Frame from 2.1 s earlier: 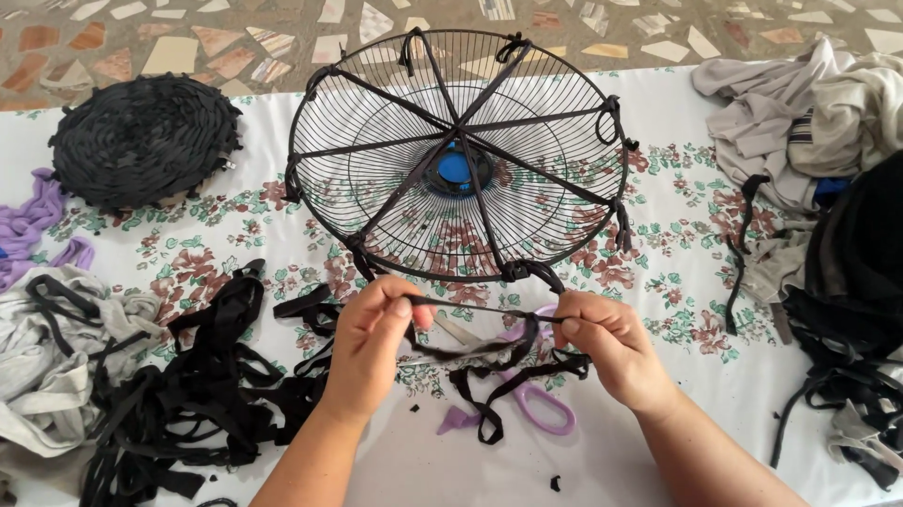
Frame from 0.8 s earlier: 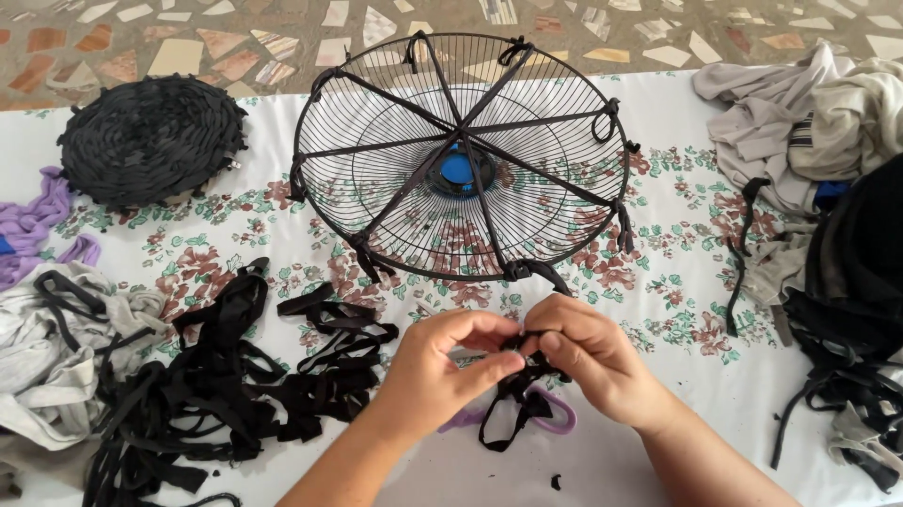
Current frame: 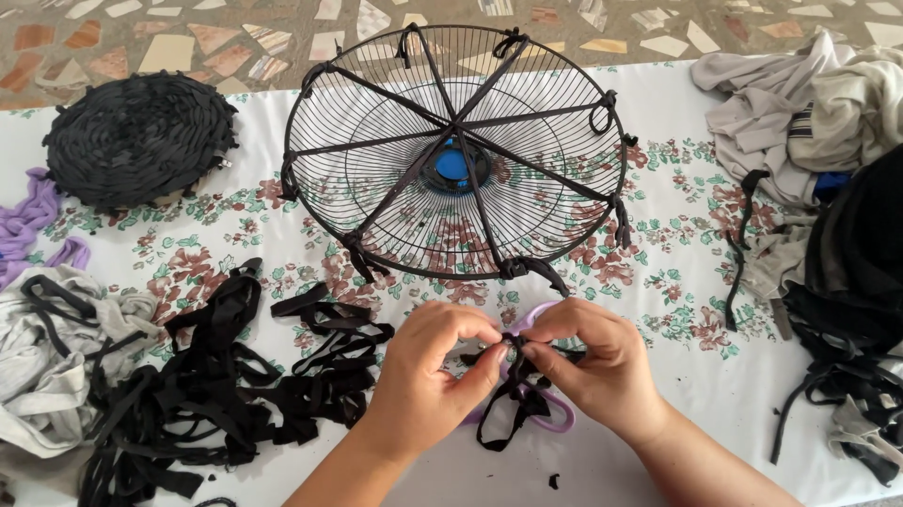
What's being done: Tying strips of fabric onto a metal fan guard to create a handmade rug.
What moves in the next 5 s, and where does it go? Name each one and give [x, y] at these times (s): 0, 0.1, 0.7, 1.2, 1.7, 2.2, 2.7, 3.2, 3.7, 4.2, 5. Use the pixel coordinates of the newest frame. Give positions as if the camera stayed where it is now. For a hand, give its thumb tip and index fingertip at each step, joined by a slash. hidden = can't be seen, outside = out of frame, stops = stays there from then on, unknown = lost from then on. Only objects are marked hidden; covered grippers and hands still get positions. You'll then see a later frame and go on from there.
black fabric strip: [516, 366] [518, 369] [513, 372] [516, 372] [501, 371] [495, 368] [504, 369] [497, 365] [503, 362] [522, 235] [512, 326]
left hand: [502, 350]/[487, 343] [504, 354]/[487, 347] [502, 357]/[493, 350] [499, 358]/[488, 355] [477, 333]/[466, 334] [443, 312]/[451, 302] [486, 340]/[486, 340] [480, 324]/[477, 318] [481, 325]/[465, 316] [298, 258]/[301, 242] [480, 352]/[484, 318]
right hand: [531, 354]/[538, 342] [532, 357]/[542, 345] [525, 368]/[527, 349] [529, 356]/[537, 347] [552, 323]/[548, 301] [556, 318]/[549, 323] [528, 346]/[528, 351] [526, 338]/[510, 323] [525, 345]/[527, 347] [757, 224]/[747, 252] [559, 306]/[540, 302]

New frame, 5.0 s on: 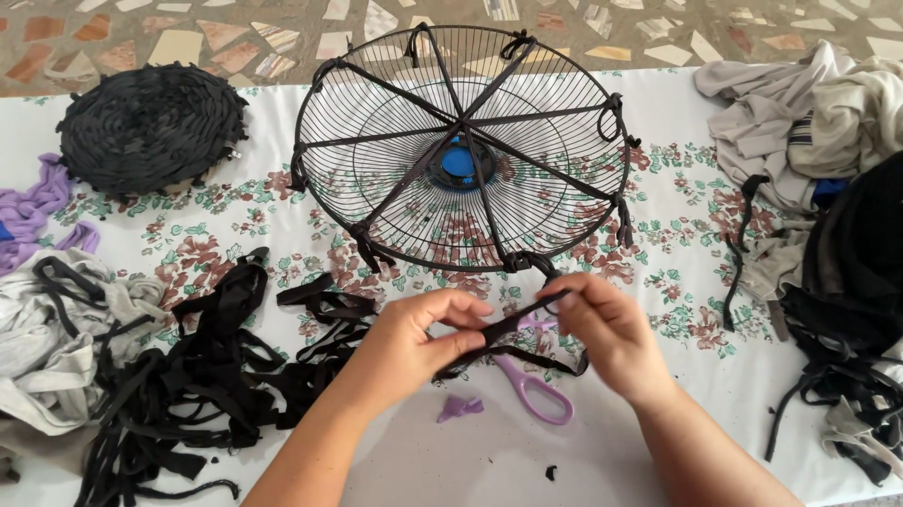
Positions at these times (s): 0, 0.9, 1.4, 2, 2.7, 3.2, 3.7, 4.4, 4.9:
black fabric strip: [515, 321] [513, 350] [589, 346] [563, 362] [533, 317] [527, 338] [529, 336] [542, 342] [560, 275]
left hand: [484, 346]/[488, 313] [494, 333]/[476, 311] [404, 277]/[417, 287] [466, 314]/[475, 307] [487, 317]/[500, 303] [514, 334]/[507, 308] [529, 370]/[506, 364] [566, 397]/[535, 289] [423, 294]/[444, 318]
right hand: [562, 303]/[543, 299] [520, 348]/[507, 306] [698, 241]/[701, 264] [562, 300]/[556, 296] [550, 304]/[540, 300] [523, 334]/[520, 323] [534, 319]/[531, 319] [562, 303]/[552, 290] [722, 215]/[747, 205]

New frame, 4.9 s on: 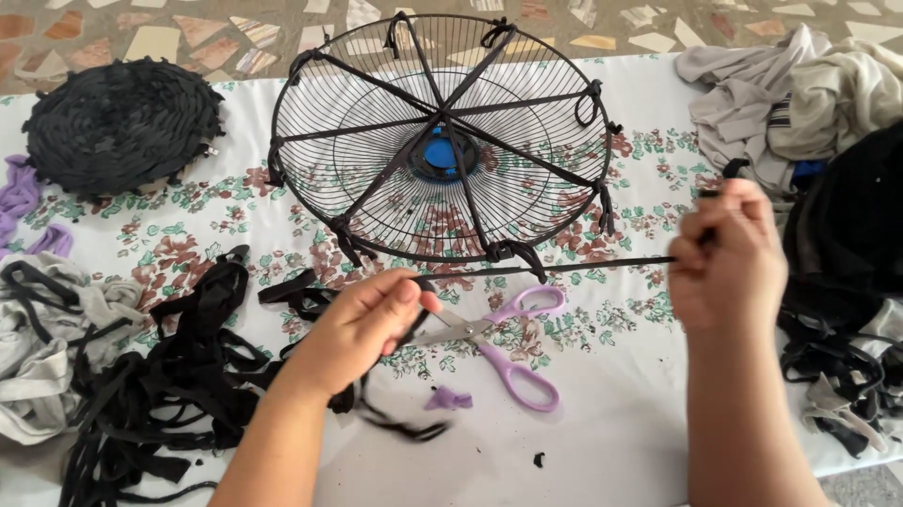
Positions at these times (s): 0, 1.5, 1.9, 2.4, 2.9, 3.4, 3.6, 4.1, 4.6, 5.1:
black fabric strip: [550, 268] [512, 289] [506, 269] [563, 255] [481, 328] [519, 292] [513, 326] [508, 336] [477, 321] [483, 315]
left hand: [411, 289]/[434, 313] [459, 323]/[465, 317] [422, 298]/[433, 290] [400, 279]/[408, 283] [462, 319]/[469, 315] [409, 349]/[412, 345] [490, 334]/[494, 299] [508, 343]/[515, 304] [445, 287]/[452, 282] [440, 282]/[450, 275]
right hand: [714, 204]/[738, 194] [608, 263]/[584, 283] [628, 253]/[594, 270] [773, 216]/[736, 233] [497, 337]/[477, 319] [651, 230]/[642, 222] [539, 312]/[539, 304] [526, 321]/[532, 296] [497, 366]/[488, 378] [495, 357]/[474, 356]

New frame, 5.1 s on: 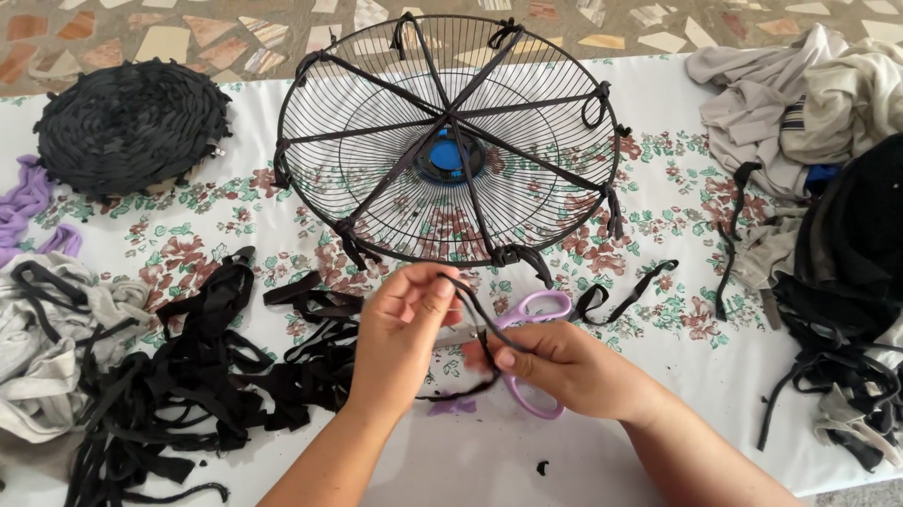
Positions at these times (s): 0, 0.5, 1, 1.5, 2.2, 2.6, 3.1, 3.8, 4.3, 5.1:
black fabric strip: [488, 321] [536, 316] [494, 396] [603, 325] [594, 353] [651, 329] [689, 284] stops
black fabric strip: [319, 300] [319, 300] [319, 300] [319, 300] [319, 300] [324, 276] [454, 380] [512, 265] [495, 365] [498, 277]
left hand: [446, 286]/[455, 279] [526, 362]/[518, 322] [526, 375]/[527, 348] [482, 323]/[476, 312] [394, 300]/[376, 291] [332, 282]/[318, 269] [459, 337]/[488, 303] [426, 289]/[440, 307] [499, 341]/[495, 350] [373, 259]/[385, 281]
right hand: [500, 361]/[480, 361] [562, 275]/[545, 275] [520, 398]/[481, 364] [643, 302]/[615, 279] [614, 355]/[613, 340] [669, 332]/[655, 291] [480, 346]/[467, 340] [620, 254]/[622, 268] [517, 350]/[506, 287] [657, 216]/[650, 254]

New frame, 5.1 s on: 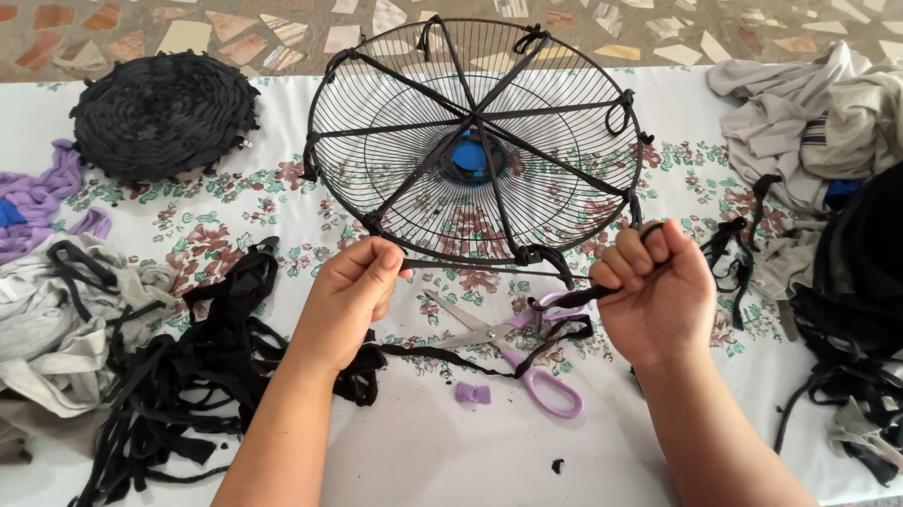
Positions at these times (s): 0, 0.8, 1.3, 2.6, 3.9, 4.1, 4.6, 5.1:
black fabric strip: [515, 273] [517, 278] [558, 263] [510, 308] [549, 303] [548, 290] [550, 281] [527, 222]
left hand: [393, 252]/[403, 274] [449, 323]/[460, 313] [407, 282]/[430, 278] [510, 319]/[509, 302] [476, 298]/[484, 309] [475, 297]/[480, 308] [470, 297]/[487, 311] [470, 299]/[490, 309]
right hand: [671, 219]/[663, 255] [630, 242]/[618, 264] [654, 237]/[641, 235] [529, 308]/[476, 278] [552, 271]/[551, 240] [546, 273]/[545, 245] [548, 270]/[546, 250] [494, 282]/[482, 274]

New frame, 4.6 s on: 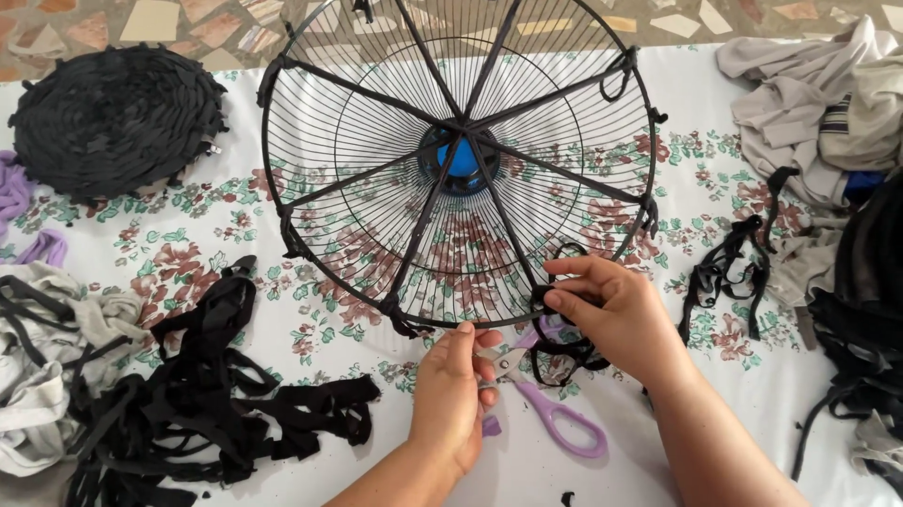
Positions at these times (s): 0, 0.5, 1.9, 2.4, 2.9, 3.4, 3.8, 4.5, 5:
black fabric strip: [564, 345] [559, 290] [555, 325] [557, 318] [511, 313] [511, 301] [509, 302] [494, 296] [499, 296]
round metal fan guard: [460, 149] [451, 154] [464, 164] [471, 166] stops
left hand: [467, 325]/[485, 339] [467, 327]/[489, 337] [472, 341]/[477, 335] [474, 346]/[482, 342] [476, 332]/[479, 333] [488, 326]/[489, 334] [485, 323]/[482, 327] [467, 319]/[468, 326] [472, 327]/[477, 326]
right hand: [553, 296]/[550, 272] [493, 315]/[480, 305] [480, 396]/[471, 377] [482, 390]/[479, 375] [505, 330]/[501, 300] [502, 298]/[506, 289] [495, 319]/[504, 308] [479, 308]/[484, 290] [482, 309]/[474, 292]

